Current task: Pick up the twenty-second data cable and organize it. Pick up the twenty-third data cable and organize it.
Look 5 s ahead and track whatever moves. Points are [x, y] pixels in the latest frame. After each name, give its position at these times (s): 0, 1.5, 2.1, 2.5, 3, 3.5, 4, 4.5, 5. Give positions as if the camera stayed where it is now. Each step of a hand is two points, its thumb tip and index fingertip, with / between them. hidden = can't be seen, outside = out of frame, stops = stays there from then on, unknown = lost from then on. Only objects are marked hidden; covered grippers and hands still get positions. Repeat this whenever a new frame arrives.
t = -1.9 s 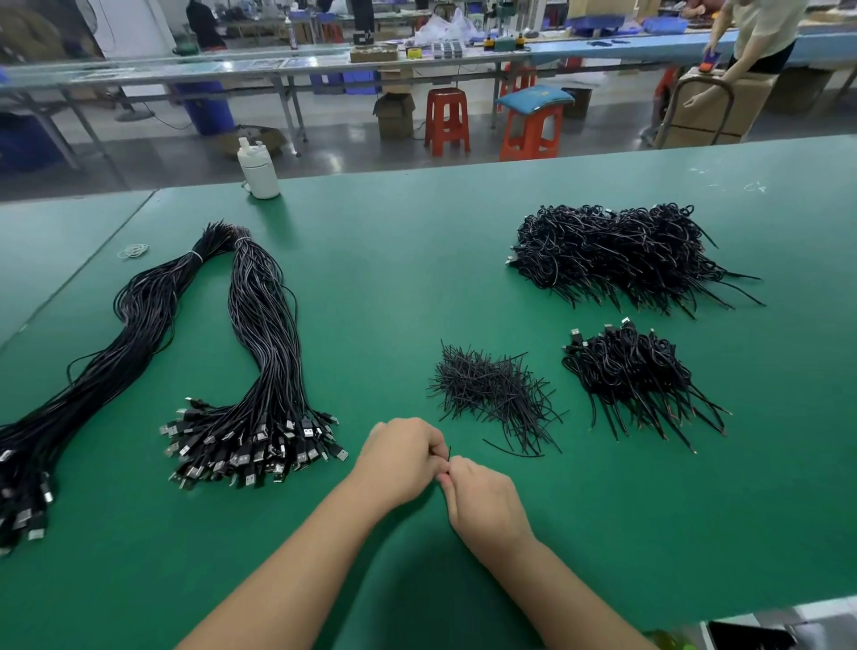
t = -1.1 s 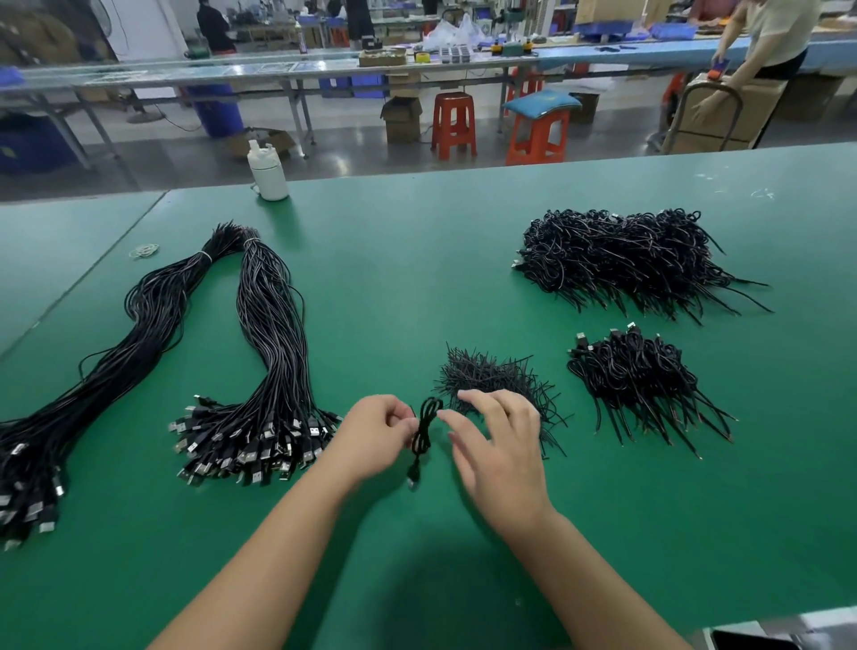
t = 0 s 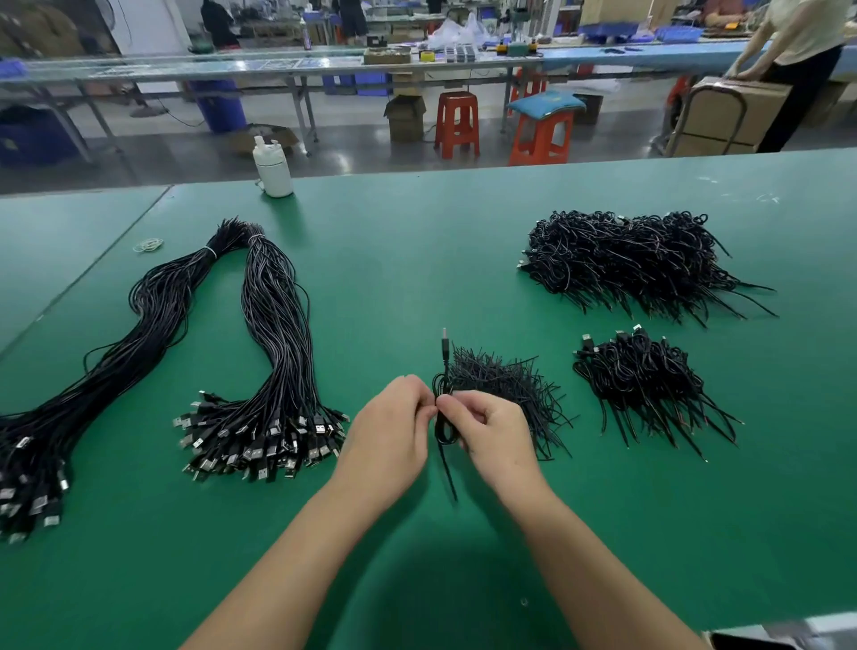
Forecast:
black USB data cable: [443, 415] [453, 417] [461, 432] [591, 358] hidden hidden hidden hidden hidden
black USB data cable: hidden hidden hidden hidden hidden hidden hidden [344, 388] [373, 392]
left hand: [428, 403]/[426, 409] [429, 405]/[431, 405] [429, 417]/[442, 418] [374, 445]/[379, 422] [371, 440]/[373, 433] [368, 445]/[372, 431] [284, 403]/[319, 387] [344, 390]/[330, 400] [423, 409]/[439, 408]
right hand: [439, 396]/[439, 399] [451, 427]/[437, 404] [458, 414]/[452, 435] [589, 355]/[594, 374] [580, 342]/[588, 350] [432, 446]/[432, 445] [432, 444]/[433, 446] [428, 441]/[430, 437] [423, 439]/[428, 413]

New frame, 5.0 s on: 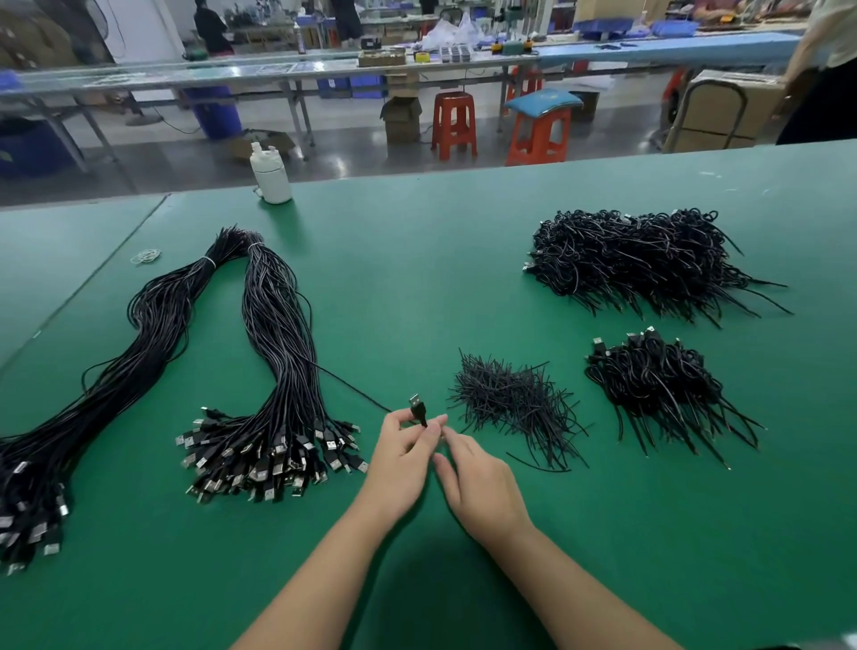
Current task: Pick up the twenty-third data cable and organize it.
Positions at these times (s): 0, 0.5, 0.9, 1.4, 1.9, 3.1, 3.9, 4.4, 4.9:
black USB data cable: [382, 406] [384, 431] [379, 435] [379, 439] [405, 452] [402, 459] [415, 457] [422, 431] [442, 446]
left hand: [435, 422]/[451, 421] [437, 433]/[457, 428] [433, 441]/[452, 438] [426, 435]/[449, 428] [370, 382]/[408, 377] [381, 382]/[403, 392] [416, 396]/[440, 413] [420, 409]/[446, 409] [451, 411]/[476, 433]
right hand: [435, 453]/[439, 426] [442, 456]/[441, 463] [436, 467]/[438, 471] [435, 469]/[435, 482] [409, 455]/[437, 492] [432, 458]/[456, 497] [453, 444]/[471, 474] [438, 446]/[438, 477] [427, 472]/[431, 426]

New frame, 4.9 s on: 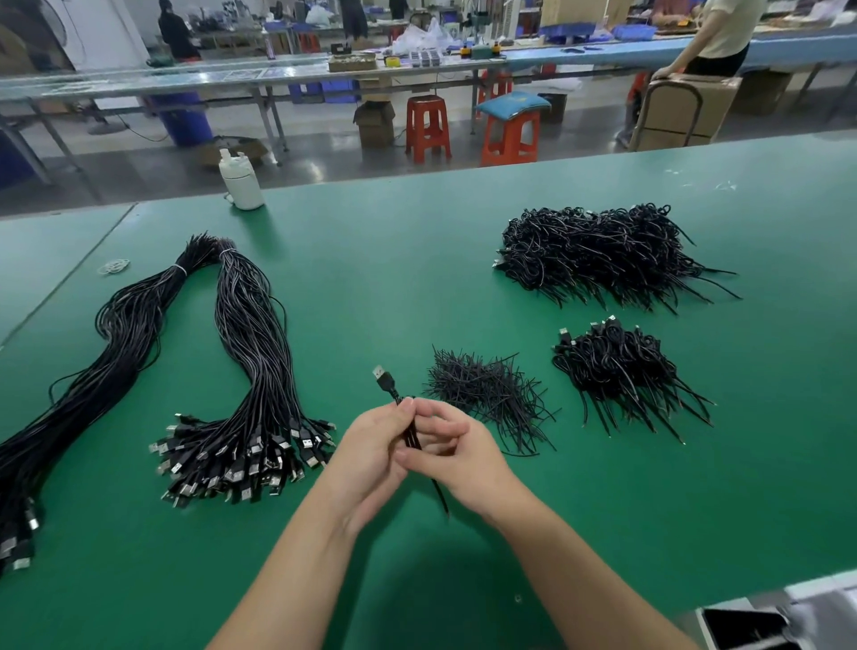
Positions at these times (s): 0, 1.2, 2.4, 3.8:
black USB data cable: [411, 434] [427, 434] [506, 421] [447, 458]
black twist tie: hidden hidden [466, 432] [444, 451]
left hand: [418, 399]/[442, 419] [437, 424]/[424, 435] [447, 441]/[458, 441] [444, 449]/[443, 457]
right hand: [398, 460]/[401, 416] [432, 456]/[423, 448] [504, 442]/[501, 465] [443, 466]/[454, 466]

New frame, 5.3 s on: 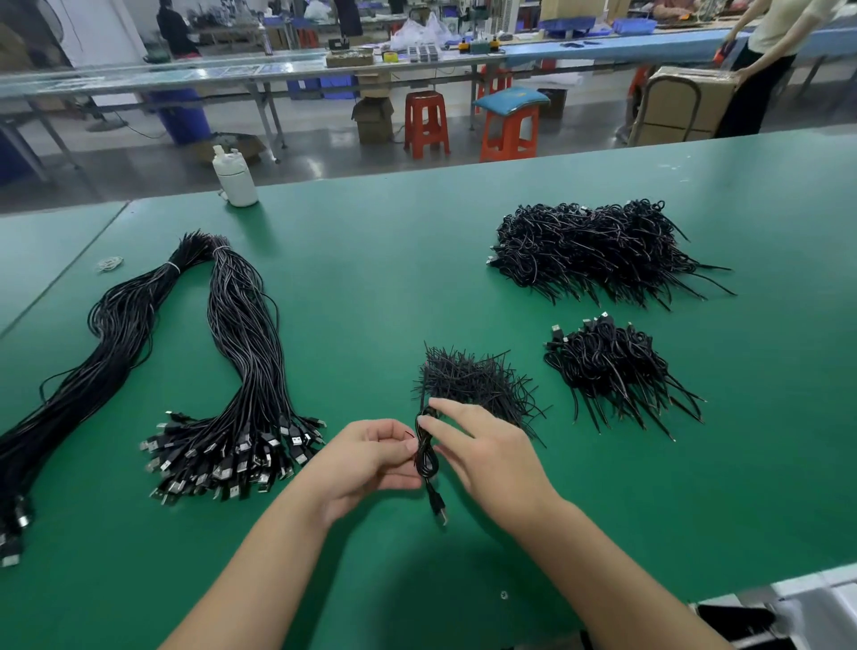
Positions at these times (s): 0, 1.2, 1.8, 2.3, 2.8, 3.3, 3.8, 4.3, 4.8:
black USB data cable: [426, 453] [431, 432] [432, 422] [444, 442] [446, 435] [496, 404] [601, 338] hidden hidden
black twist tie: [420, 446] [429, 424] [425, 418] hidden hidden hidden hidden hidden hidden
left hand: [419, 446]/[420, 446] [417, 421]/[421, 427] [415, 414]/[417, 421] [417, 426]/[424, 428] [420, 429]/[423, 427] [400, 438]/[410, 417] [365, 454]/[374, 445] [363, 454]/[371, 446] [363, 450]/[364, 432]
right hand: [437, 441]/[423, 417] [433, 414]/[430, 425] [433, 433]/[425, 437] [443, 416]/[434, 414] [452, 418]/[435, 422] [494, 394]/[505, 384] [604, 338]/[615, 342] [455, 405]/[455, 402] [438, 441]/[436, 432]

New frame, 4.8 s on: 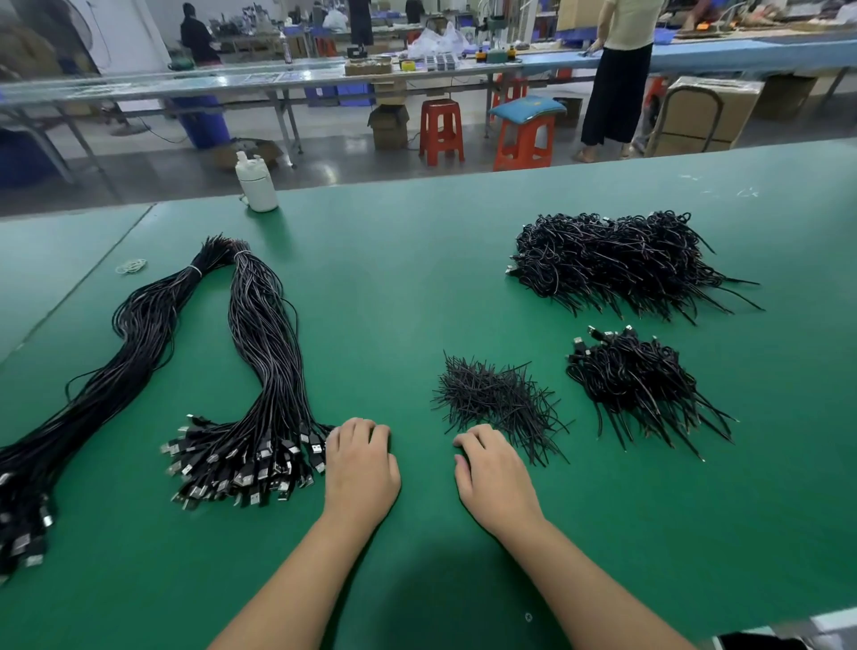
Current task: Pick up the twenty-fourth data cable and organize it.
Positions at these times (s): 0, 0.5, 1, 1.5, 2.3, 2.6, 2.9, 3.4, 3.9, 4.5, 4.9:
black USB data cable: hidden hidden [337, 413] [451, 435] [421, 416] [390, 431] [423, 490] [401, 449] [395, 472] [358, 422] [421, 442]
left hand: [382, 460]/[384, 441] [326, 421]/[339, 417] [382, 439]/[389, 435] [442, 408]/[447, 399] [401, 360]/[443, 358] [345, 350]/[390, 351] [413, 465]/[429, 518] [397, 416]/[425, 412] [380, 405]/[404, 448] [320, 377]/[356, 367] [421, 454]/[432, 485]
right hand: [459, 453]/[456, 444] [457, 452]/[457, 446] [458, 450]/[458, 429] [453, 446]/[435, 457] [425, 415]/[433, 462] [407, 443]/[421, 489] [420, 456]/[469, 486] [415, 433]/[424, 461] [432, 444]/[452, 482] [427, 449]/[439, 480] [434, 421]/[435, 447]

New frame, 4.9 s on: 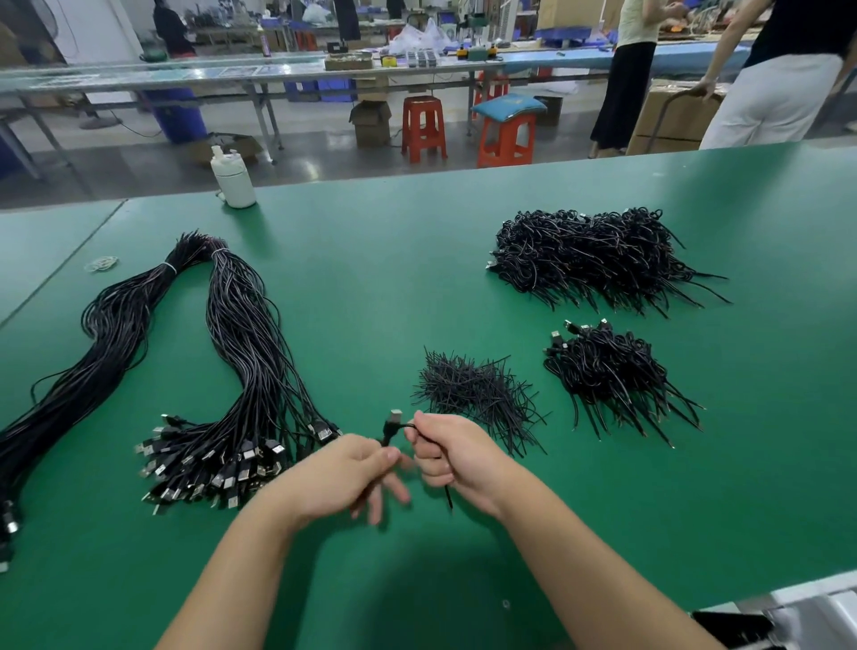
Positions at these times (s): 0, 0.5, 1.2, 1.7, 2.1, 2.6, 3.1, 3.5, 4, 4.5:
black USB data cable: [399, 436] [373, 428] [408, 433] [407, 432] [417, 419] [492, 408] [476, 412] [461, 423] [466, 430] [459, 441]
black twist tie: hidden hidden hidden hidden hidden hidden [425, 409] [450, 438] [454, 437] [459, 437]
left hand: [400, 447]/[411, 477] [369, 381]/[394, 388] [416, 415]/[436, 440] [425, 421]/[406, 446] [431, 405]/[417, 427] [447, 399]/[432, 402] [417, 408]/[420, 411] [445, 442]/[453, 442] [453, 445]/[456, 441] [452, 426]/[458, 434]
right hand: [412, 414]/[413, 440] [389, 466]/[385, 489] [398, 462]/[412, 445] [416, 452]/[408, 431] [423, 438]/[413, 461] [490, 425]/[484, 448] [475, 428]/[471, 446] [466, 437]/[470, 461] [463, 437]/[467, 458] [463, 439]/[468, 467]

